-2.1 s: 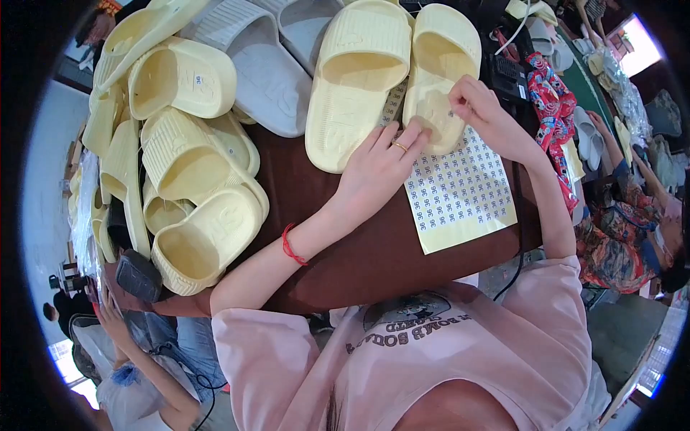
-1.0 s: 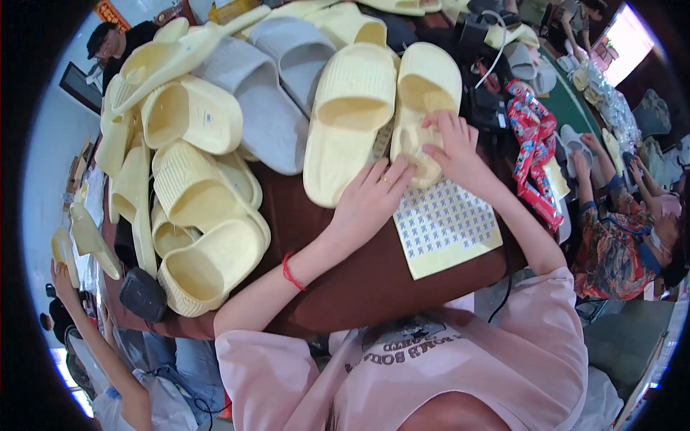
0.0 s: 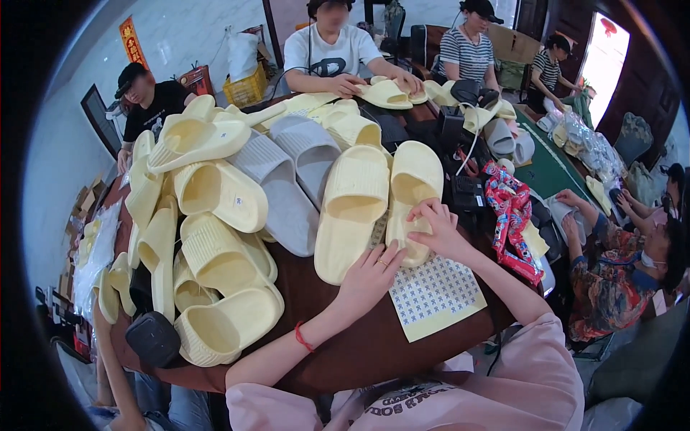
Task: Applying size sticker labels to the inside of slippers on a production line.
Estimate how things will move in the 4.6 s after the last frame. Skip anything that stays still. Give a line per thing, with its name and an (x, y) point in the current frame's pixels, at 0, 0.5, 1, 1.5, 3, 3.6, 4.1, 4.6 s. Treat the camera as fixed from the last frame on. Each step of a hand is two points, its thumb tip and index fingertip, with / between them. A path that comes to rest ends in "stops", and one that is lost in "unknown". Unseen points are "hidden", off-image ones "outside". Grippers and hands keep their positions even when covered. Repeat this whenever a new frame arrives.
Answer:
yellow slipper with size sticker: (414, 200) (413, 203) (409, 212) (391, 221) (138, 230) stops
yellow slipper: (350, 212) (351, 209) (348, 207) (329, 233) (129, 286) stops
black slipper: hidden hidden hidden hidden hidden (537, 210) (565, 133) (357, 225)
black slipper with size sticker: hidden hidden hidden hidden hidden hidden (601, 118) (429, 221)
left hand: (389, 274)/(403, 251) (384, 261)/(381, 228) (379, 247)/(375, 218) (379, 241)/(361, 211) (105, 220)/(77, 223) (81, 223)/(59, 252) (90, 213)/(68, 236) (92, 200)/(69, 215)
right hand: (411, 237)/(412, 219) (428, 211)/(441, 184) (429, 205)/(447, 178) (414, 240)/(432, 169) (541, 224)/(540, 219) (540, 217)/(543, 223) (592, 139)/(595, 137) (363, 254)/(356, 229)

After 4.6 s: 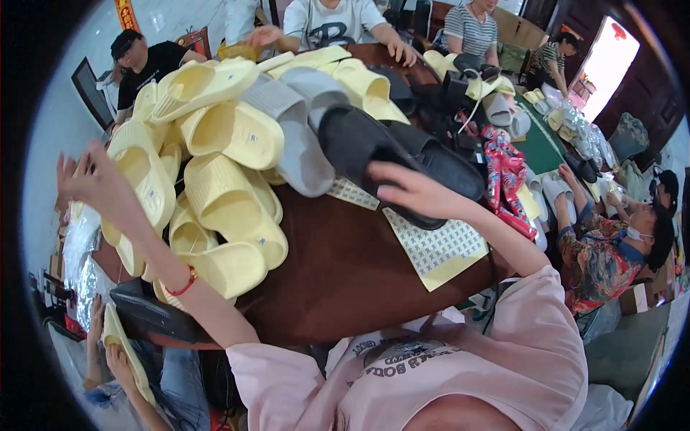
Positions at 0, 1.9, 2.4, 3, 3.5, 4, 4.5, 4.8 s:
black slipper: (372, 162) (359, 204) stops
black slipper with size sticker: (440, 162) (411, 174) (404, 132) stops
sheet of size 36 stickers: (437, 244) (468, 254) (422, 134) (421, 119) (411, 213) stops
left hand: (98, 132)/(69, 154) (433, 275)/(460, 256) (413, 178)/(435, 154) (391, 153)/(373, 125) (395, 167)/(400, 167) (391, 160)/(398, 167) (394, 163)/(403, 173) (394, 162)/(403, 172)
right hand: (375, 191)/(367, 169) (416, 161)/(418, 133) (469, 114)/(426, 127) (461, 121)/(451, 107) (408, 180)/(397, 154) (411, 172)/(406, 155) (417, 172)/(413, 163) (424, 165)/(421, 156)

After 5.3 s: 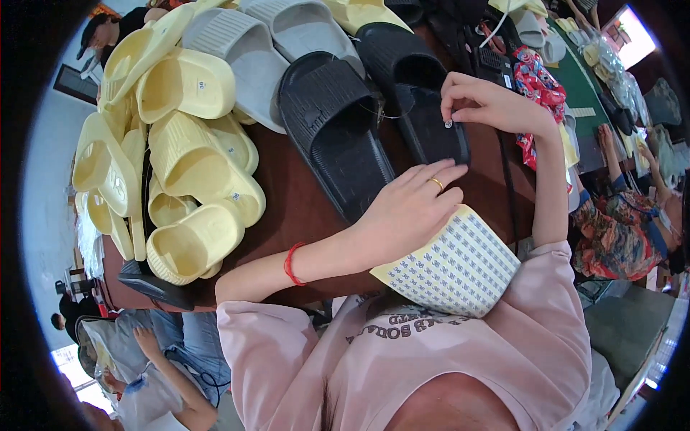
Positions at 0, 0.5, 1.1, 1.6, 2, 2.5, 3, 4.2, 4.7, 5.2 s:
black slipper: (334, 135) (334, 135) (334, 135) (334, 135) (361, 134) (113, 50) (104, 119) (105, 148) stops
black slipper with size sticker: (415, 95) (415, 95) (415, 95) (415, 95) (399, 81) hidden (104, 62) (96, 103) stops
gray slipper: hidden hidden hidden hidden hidden hidden hidden hidden (542, 130) (616, 96)
sheet of size 36 stickers: (453, 264) (442, 256) (443, 250) (444, 249) (454, 279) (456, 247) hidden (411, 158) (405, 175) (415, 169)
left hand: (449, 208)/(449, 198) (429, 204)/(434, 190) (428, 192)/(431, 179) (435, 194)/(440, 177) (463, 263)/(473, 248) (456, 196)/(449, 190) (412, 172)/(412, 146) (355, 122)/(356, 114) (354, 136)/(354, 130) (359, 130)/(362, 125)
right hand: (456, 120)/(452, 119) (457, 135)/(448, 138) (457, 119)/(436, 122) (424, 141)/(396, 130) (403, 106)/(395, 89) unknown

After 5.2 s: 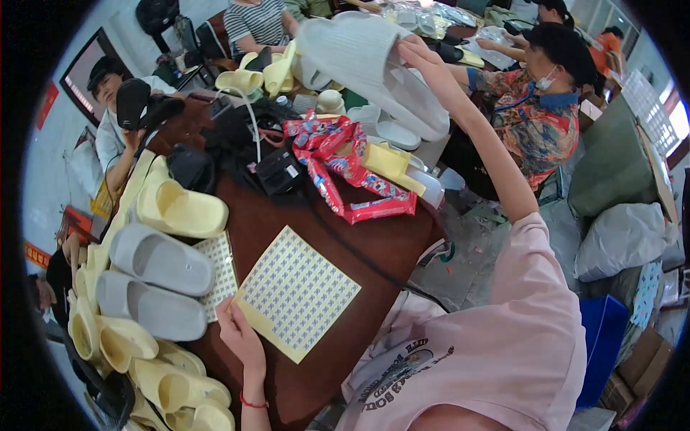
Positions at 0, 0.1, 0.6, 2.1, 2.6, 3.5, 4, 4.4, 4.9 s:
gray slipper: (372, 73) (320, 90) (188, 304) (202, 312) stops
gray slipper with size sticker: (323, 59) (392, 108) (225, 244) stops
sheet of size 36 stickers: (296, 292) (298, 295) (300, 371) (253, 308) (258, 296) (352, 331) (352, 331) (352, 331) (297, 294)
left hand: (234, 305)/(235, 298) (235, 306)/(238, 301) (228, 341)/(233, 332) (225, 291)/(237, 285) (226, 300)/(252, 299) (308, 317)/(303, 294) (300, 324)/(299, 297) (293, 322)/(296, 299) (228, 305)/(228, 298)
right hand: (400, 50)/(389, 46) (361, 59)/(346, 55) (221, 285)/(205, 271) (227, 282)/(219, 279) (230, 242)/(229, 238) (274, 250)/(276, 249) (274, 260)/(267, 249) (271, 262)/(251, 248) (257, 284)/(249, 279)

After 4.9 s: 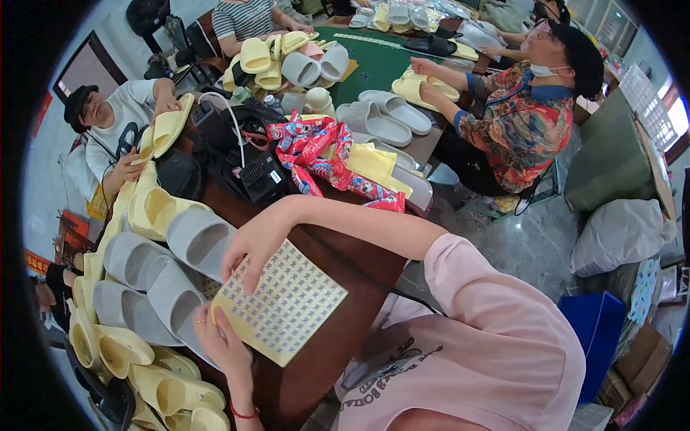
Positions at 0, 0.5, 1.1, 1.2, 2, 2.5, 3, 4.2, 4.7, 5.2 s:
gray slipper: (185, 312) (187, 312) (168, 310) (159, 320) hidden (125, 429) outside (130, 420) stops
gray slipper with size sticker: (210, 246) (210, 246) (189, 262) (175, 270) (119, 415) (139, 386) stops
gray slipper: (373, 124) (373, 124) (373, 124) (373, 124) (373, 124) (373, 124) (373, 124) (375, 124) (371, 96) (236, 152)
gray slipper: (397, 111) (397, 111) (397, 111) (397, 111) (397, 111) (397, 111) (397, 111) (400, 109) (406, 81) (341, 108)
sheet of size 36 stickers: (282, 300) (270, 285) (252, 300) (247, 305) (262, 273) (263, 271) stops
left hand: (218, 311)/(218, 303) (210, 286)/(191, 266) (172, 285)/(148, 267) (156, 295)/(130, 278) unknown
right hand: (243, 291)/(237, 285) (246, 258)/(239, 247) (238, 268)/(227, 262) (237, 267)/(227, 264) (247, 245)/(221, 240) (263, 406)/(239, 409) outside (385, 108)/(389, 106) (393, 84)/(389, 81) (307, 71)/(288, 49)

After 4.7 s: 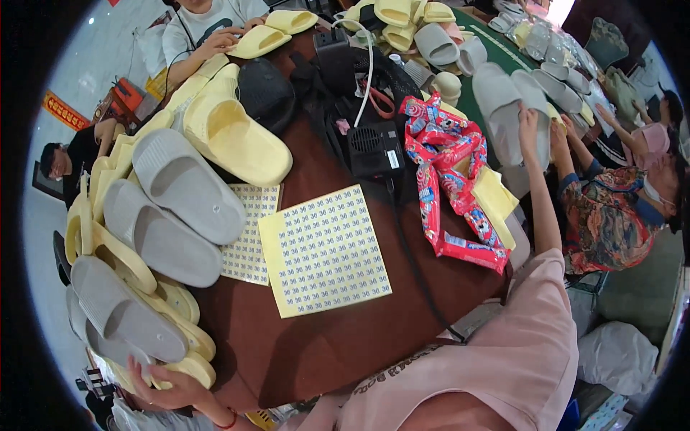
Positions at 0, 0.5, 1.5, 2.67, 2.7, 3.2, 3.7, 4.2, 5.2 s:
gray slipper: (498, 111) (444, 120) (206, 236) stops
gray slipper: (533, 113) (544, 154) (285, 236) (272, 291) stops
sheet of size 36 stickers: (325, 250) (329, 247) (383, 350) (268, 235) (271, 239) (275, 236) (279, 234) stops
left hand: (144, 365)/(128, 358) (321, 293)/(305, 254) (335, 369)/(335, 364) (256, 276)/(263, 255) (257, 277)/(264, 255) (253, 269)/(269, 260) stops
right hand: (522, 110)/(518, 105) (569, 112)/(535, 50) (284, 200)/(284, 211) (268, 255)/(253, 247) (268, 258)/(253, 249) (268, 264)/(262, 258) (271, 262)/(268, 256) (270, 262)/(263, 256) (278, 268)/(267, 263)

